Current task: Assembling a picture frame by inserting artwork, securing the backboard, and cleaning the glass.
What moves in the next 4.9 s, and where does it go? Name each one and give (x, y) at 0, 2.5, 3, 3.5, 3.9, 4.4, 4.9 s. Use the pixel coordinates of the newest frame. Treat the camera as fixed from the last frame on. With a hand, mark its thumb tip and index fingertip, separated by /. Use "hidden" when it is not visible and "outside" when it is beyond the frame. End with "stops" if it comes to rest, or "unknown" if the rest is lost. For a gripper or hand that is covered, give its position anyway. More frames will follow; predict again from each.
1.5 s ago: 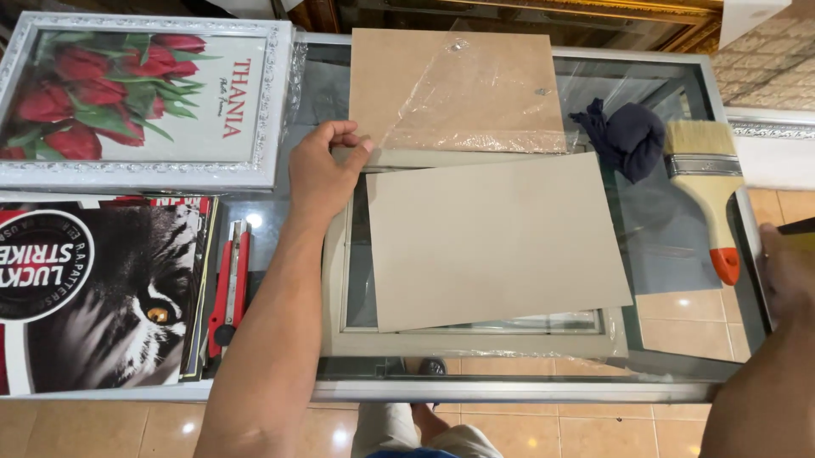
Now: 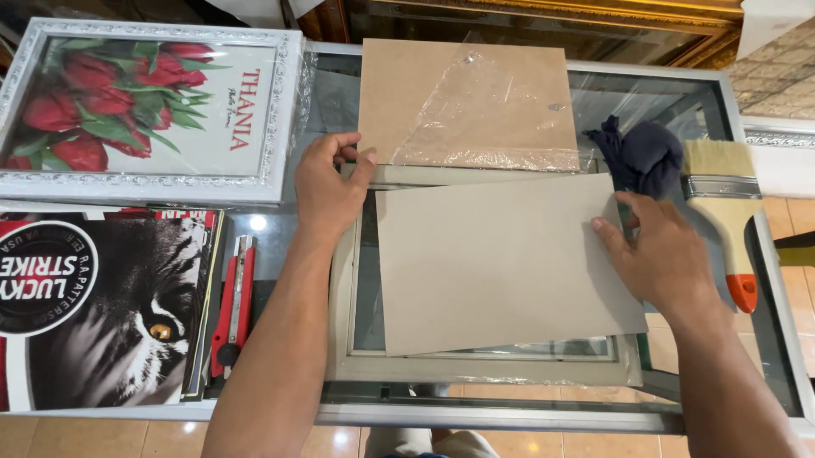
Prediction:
left hand: (369, 162)/(358, 141) (361, 144)/(357, 140) (360, 147)/(355, 143) (366, 159)/(360, 150) (402, 188)/(384, 167) (402, 179)/(384, 166) (372, 163)/(364, 147)

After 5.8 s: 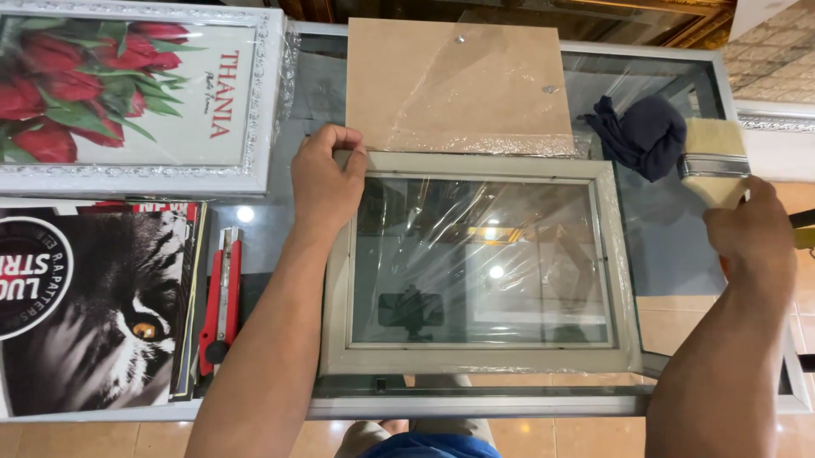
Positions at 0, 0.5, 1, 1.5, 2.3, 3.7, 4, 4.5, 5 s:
wide paintbrush with orange-tipped handle: (718, 190) (616, 136) (425, 235) (676, 181) (580, 200) (560, 220) (598, 318) (557, 368) (495, 375)
left hand: (356, 156)/(355, 141) (356, 156)/(352, 132) (351, 137)/(348, 127) (371, 158)/(347, 124) (368, 154)/(348, 125) (369, 156)/(352, 129) (371, 155)/(353, 130) (372, 154)/(355, 129) (354, 147)/(348, 122)
right hand: (721, 223)/(749, 189) (658, 172)/(656, 152) (479, 252)/(453, 228) (742, 191)/(717, 180) (628, 252)/(621, 212) (576, 277)/(572, 248) (674, 332)/(663, 305) (654, 362)/(622, 346) (575, 394)/(547, 362)

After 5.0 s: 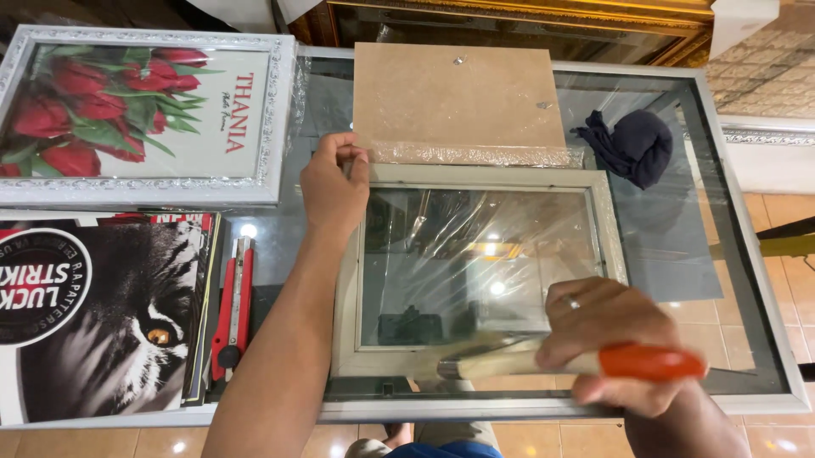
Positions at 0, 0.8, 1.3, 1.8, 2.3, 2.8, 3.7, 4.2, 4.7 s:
wide paintbrush with orange-tipped handle: (499, 364) (455, 376) (684, 247) (538, 233) (445, 230) (685, 195) (540, 213) (654, 224) (463, 226)
right hand: (575, 385)/(548, 358) (538, 421)/(508, 385) (747, 242)/(735, 244) (594, 244)/(582, 228) (491, 259)/(489, 226) (744, 204)/(734, 193) (610, 206)/(598, 190) (746, 216)/(728, 201) (538, 234)/(521, 210)

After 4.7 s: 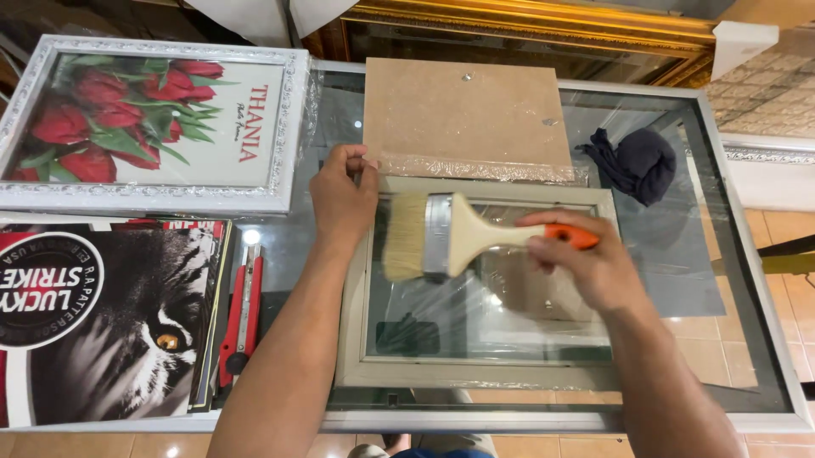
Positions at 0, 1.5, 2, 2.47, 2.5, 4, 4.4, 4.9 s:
wide paintbrush with orange-tipped handle: (471, 235) (543, 281) (471, 301) (652, 253) (627, 249) (640, 241) (478, 253) (590, 228)
left hand: (368, 167)/(363, 151) (402, 194)/(382, 165) stops
right hand: (546, 245)/(529, 221) (623, 273)/(599, 258) (542, 288)/(523, 276) (746, 235)/(732, 229) (720, 231)/(704, 224) (720, 240)/(696, 226) (538, 277)/(525, 252) (656, 228)/(639, 214)

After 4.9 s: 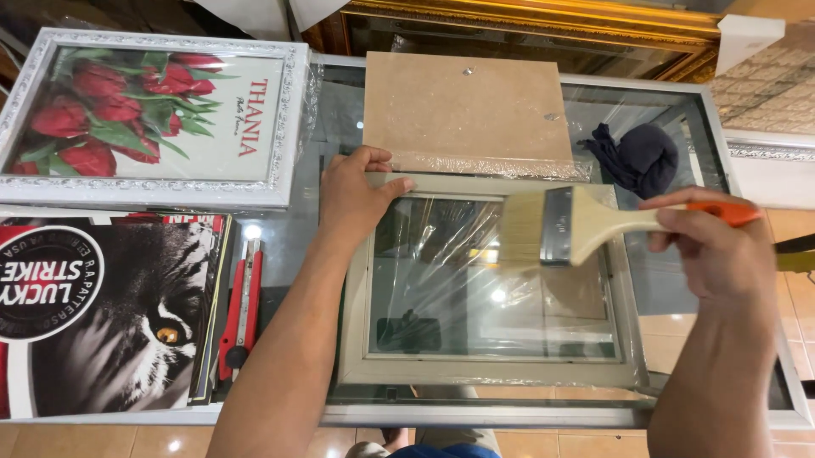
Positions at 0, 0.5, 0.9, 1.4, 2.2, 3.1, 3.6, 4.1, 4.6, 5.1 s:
wide paintbrush with orange-tipped handle: (592, 224) (567, 249) (480, 257) (528, 231) (458, 233) (477, 231) (588, 243) (622, 249) (456, 266) (612, 282)
left hand: (407, 188)/(387, 160) (403, 182)/(385, 156) (377, 161)/(378, 153) (417, 194)/(392, 151) (368, 156)/(380, 154) (413, 189)/(393, 161) stops
right hand: (659, 224)/(641, 210) (628, 232)/(612, 221) (558, 257)/(537, 239) (601, 231)/(581, 221) (537, 248)/(512, 213) (544, 242)/(530, 220) (671, 231)/(650, 221) (711, 246)/(684, 231) (530, 273)/(513, 255) (690, 261)/(663, 252)

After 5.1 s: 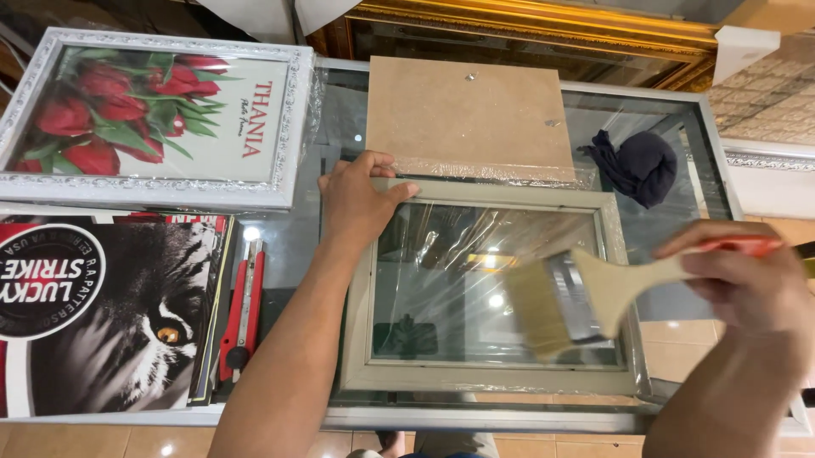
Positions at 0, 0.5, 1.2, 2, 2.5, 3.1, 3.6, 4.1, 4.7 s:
wide paintbrush with orange-tipped handle: (613, 288) (688, 279) (664, 262) (664, 249) (490, 264) (448, 290) (419, 229) (439, 237) (441, 249)
left hand: (413, 192)/(393, 164) (413, 193)/(391, 165) (414, 191)/(390, 164) (412, 191)/(390, 164) (515, 315)/(514, 236) (457, 319)/(487, 303) (441, 260)/(459, 253) (459, 275)/(482, 257) (466, 288)/(480, 253)
right hand: (690, 267)/(663, 258) (774, 260)/(749, 251) (753, 246)/(728, 239) (752, 243)/(730, 234) (552, 317)/(533, 265) (596, 226)/(594, 189) (573, 226)/(574, 191) stops

